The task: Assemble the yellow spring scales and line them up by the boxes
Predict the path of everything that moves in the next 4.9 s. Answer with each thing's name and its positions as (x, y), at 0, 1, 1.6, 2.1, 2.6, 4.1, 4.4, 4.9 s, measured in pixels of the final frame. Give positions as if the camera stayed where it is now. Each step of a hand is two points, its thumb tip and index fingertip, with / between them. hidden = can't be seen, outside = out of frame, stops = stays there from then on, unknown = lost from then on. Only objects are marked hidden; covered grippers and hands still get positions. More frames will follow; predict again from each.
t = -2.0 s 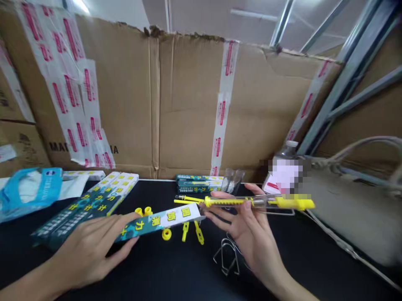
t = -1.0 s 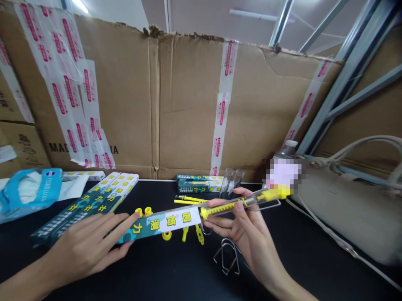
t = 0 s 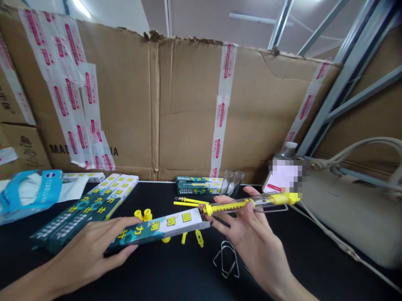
assembled yellow spring scale: (251, 203) (263, 218) (252, 204) (244, 201) (239, 201) (224, 211) (211, 212) (214, 221)
long teal and white product box: (158, 228) (155, 226) (151, 223) (150, 229) (152, 237) (146, 229) (144, 229) (150, 237)
left hand: (131, 244)/(141, 221) (134, 239)/(140, 219) (129, 235)/(136, 219) (114, 230)/(131, 218) (115, 237)/(134, 227) (120, 234)/(131, 219) (116, 236)/(128, 220) (121, 242)/(134, 225)
right hand: (250, 199)/(246, 184) (238, 209)/(241, 205) (241, 203)/(236, 196) (242, 196)/(234, 191) (238, 198)/(227, 197) (234, 201)/(208, 206) (214, 207)/(210, 203) (204, 227)/(204, 222)

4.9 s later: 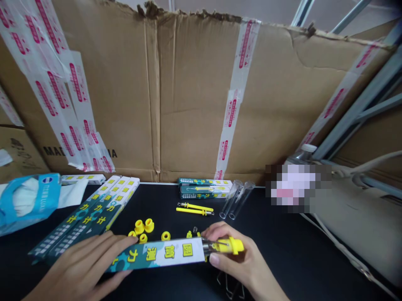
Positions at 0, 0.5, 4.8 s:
assembled yellow spring scale: (221, 246) (212, 235) (227, 276)
long teal and white product box: (152, 255) (151, 248) outside
left hand: (121, 263)/(134, 242) (122, 260)/(133, 239) outside/(146, 288)
right hand: (210, 255)/(210, 245) (208, 242)/(212, 232) outside/(229, 275)

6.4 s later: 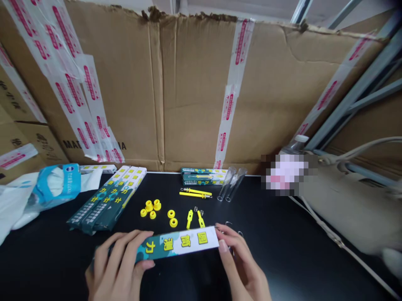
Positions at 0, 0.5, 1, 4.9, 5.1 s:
right hand: (221, 242)/(215, 242) (219, 241)/(227, 223) (211, 242)/(210, 234) unknown

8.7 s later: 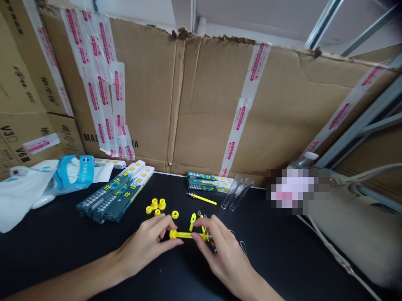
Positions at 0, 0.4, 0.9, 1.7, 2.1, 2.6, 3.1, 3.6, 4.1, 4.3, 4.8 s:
yellow rod with spring: (189, 236) (185, 235) (179, 242) (171, 217) (168, 207) (154, 197) (162, 214) (167, 218) stops
yellow ring cap: (173, 234) (176, 235) (179, 243) (169, 217) (169, 208) (156, 192) (166, 204) (168, 209) (168, 209) (169, 211) (168, 207)
metal S-hook: (235, 239) (235, 239) (235, 239) (235, 239) (235, 239) (235, 239) (235, 239) (235, 239) (231, 234) (231, 233) (208, 227)
left hand: (181, 240)/(174, 233) (185, 251)/(176, 236) (184, 247)/(177, 243) (172, 218)/(174, 213) (170, 210)/(172, 200) (159, 194)/(150, 206) (170, 204)/(171, 212) (174, 218)/(174, 218) (174, 218)/(176, 222) (176, 219)/(178, 221) (176, 218)/(175, 214)
right hand: (197, 236)/(193, 228) (194, 235)/(192, 242) (190, 244)/(187, 253) (201, 228)/(198, 214) (211, 220)/(205, 209) (202, 226)/(193, 220) (211, 226)/(196, 216) (233, 231)/(232, 227) (239, 233)/(234, 236) (240, 233)/(234, 236) (210, 229)/(208, 231)

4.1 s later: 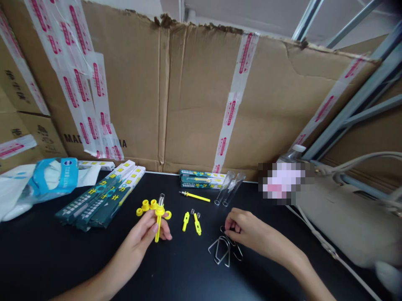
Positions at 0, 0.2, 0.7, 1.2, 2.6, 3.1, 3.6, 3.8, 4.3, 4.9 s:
yellow rod with spring: (159, 220) (160, 221) (160, 219) (161, 221) (161, 224) (168, 231) (169, 234) (168, 234) (170, 237) (169, 231)
yellow ring cap: (160, 211) (161, 212) (159, 208) (159, 207) (160, 211) (168, 216) (171, 220) (170, 220) (171, 224) (167, 214)
metal S-hook: (225, 231) (225, 230) (200, 227) (171, 250) (171, 247) (168, 252) (164, 256) (171, 258) (168, 259) (164, 259)
left hand: (164, 221)/(168, 224) (166, 222)/(170, 223) (166, 220)/(166, 216) (167, 223)/(164, 217) (169, 225)/(160, 217) (176, 233)/(165, 229) (177, 230)/(168, 233) (177, 231)/(167, 235) (177, 231)/(167, 236) (177, 240)/(177, 227)
right hand: (232, 229)/(228, 232) (233, 230)/(227, 232) (202, 229)/(201, 231) (176, 254)/(173, 254) (180, 246)/(170, 240) (174, 258)/(177, 264) (173, 267)/(178, 273) (177, 265)/(179, 272) (179, 268)/(178, 269) (182, 253)/(178, 255)

